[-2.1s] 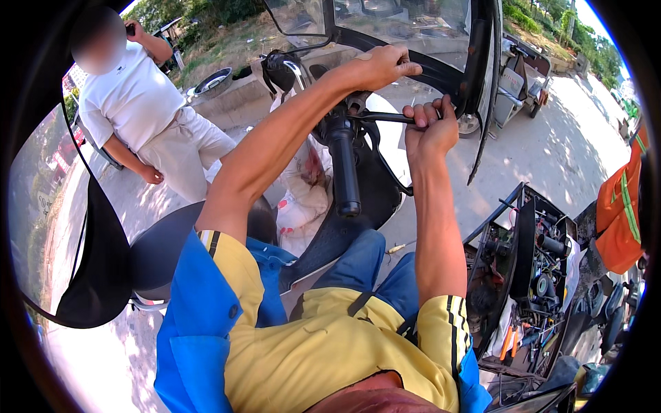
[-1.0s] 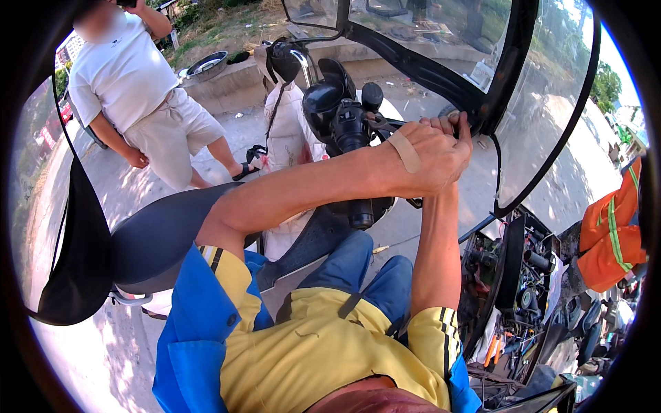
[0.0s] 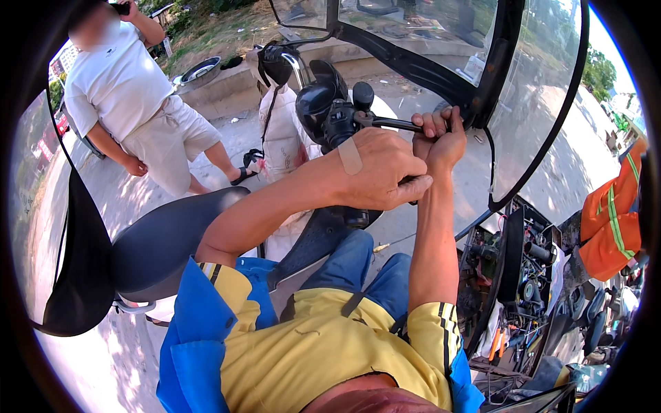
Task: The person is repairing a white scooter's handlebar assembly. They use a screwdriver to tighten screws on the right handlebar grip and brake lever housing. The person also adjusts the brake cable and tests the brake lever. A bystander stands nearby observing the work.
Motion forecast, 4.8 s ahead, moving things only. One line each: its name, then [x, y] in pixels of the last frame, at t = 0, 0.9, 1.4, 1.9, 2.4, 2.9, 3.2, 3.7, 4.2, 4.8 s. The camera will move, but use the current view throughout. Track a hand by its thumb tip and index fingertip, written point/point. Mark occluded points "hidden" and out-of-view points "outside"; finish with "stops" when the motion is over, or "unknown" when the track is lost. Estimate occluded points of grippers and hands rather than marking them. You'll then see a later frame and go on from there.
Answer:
metal open-end wrench: [366, 122] [341, 113] [337, 103] [345, 95] [352, 91] [363, 92] [371, 97] [379, 104] hidden hidden
left hand: [418, 180]/[392, 177] [304, 102]/[294, 143] [296, 45]/[287, 75] [329, 39]/[336, 52] [355, 33]/[364, 49] [405, 58]/[395, 71] [427, 69]/[412, 80] [446, 88]/[427, 93] [447, 98]/[424, 103] [459, 122]/[436, 128]
right hand: [457, 107]/[448, 117] [456, 108]/[447, 117] [456, 109]/[447, 118] [456, 110]/[447, 119] [453, 108]/[445, 118] [453, 108]/[444, 119] [452, 110]/[444, 120] [452, 111]/[444, 120] [453, 110]/[445, 118] [456, 113]/[443, 103]

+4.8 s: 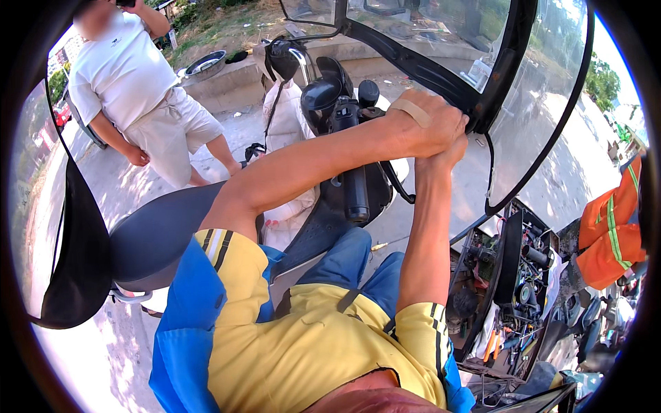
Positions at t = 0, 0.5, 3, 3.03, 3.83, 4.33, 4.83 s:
metal open-end wrench: hidden [372, 118] [452, 251] [460, 255] hidden hidden hidden
white electric scooter with canopy: [320, 212] [320, 212] [320, 212] [320, 212] [313, 209] [307, 211] [305, 199]
ignition key bunch: hidden hidden hidden hidden hidden [309, 166] [336, 159]
left hand: [462, 124]/[440, 129] [424, 188]/[402, 181] [428, 317]/[433, 298] [430, 317]/[439, 301] [401, 224]/[397, 209] [425, 213]/[405, 206] [352, 170]/[339, 157]
right hand: [460, 116]/[448, 105] [464, 113]/[452, 121] [454, 265]/[445, 248] [461, 269]/[456, 252] [447, 266]/[454, 257] [454, 244]/[460, 229] [366, 188]/[409, 152]

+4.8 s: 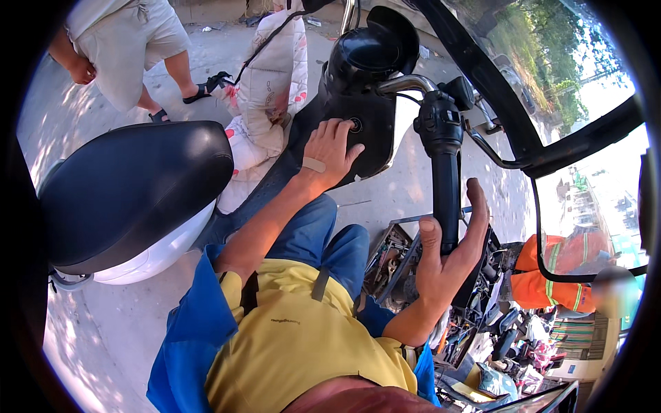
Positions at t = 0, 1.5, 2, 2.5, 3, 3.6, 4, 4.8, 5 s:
white electric scooter with canopy: [294, 165] [307, 124] [304, 123] [304, 123] [319, 133] [307, 134] [317, 127] [307, 130] [302, 125]
left hand: [361, 147]/[350, 127] [254, 137]/[246, 136] [257, 141]/[251, 140] [257, 140]/[251, 139] [255, 138]/[248, 138] [258, 139]/[250, 141] stops
right hand: [426, 213]/[476, 187] [431, 194]/[490, 202] [431, 192]/[490, 206] [424, 185]/[488, 197] [419, 197]/[485, 184] [416, 181]/[416, 144] [438, 158]/[494, 139] [420, 170]/[470, 136] [423, 159]/[465, 128]

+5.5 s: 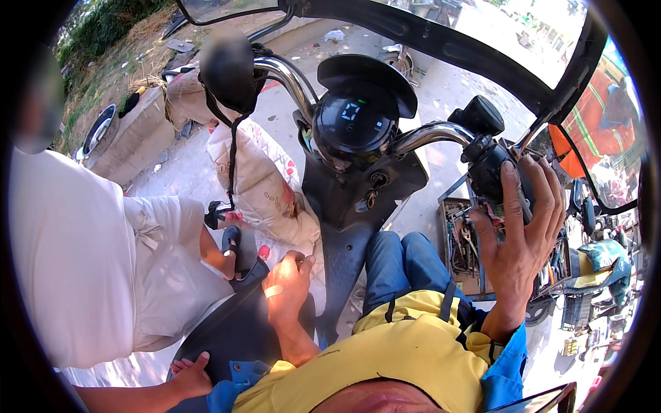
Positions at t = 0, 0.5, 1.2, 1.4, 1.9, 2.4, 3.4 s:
white electric scooter with canopy: [343, 227] [342, 228] [346, 229] [345, 228] [345, 228] [345, 228] [366, 232]
right hand: [481, 207]/[507, 165] [479, 212]/[507, 166] [521, 244]/[530, 186] [518, 240]/[529, 186] [512, 238]/[524, 199] [513, 240]/[530, 207] [507, 234]/[528, 204]

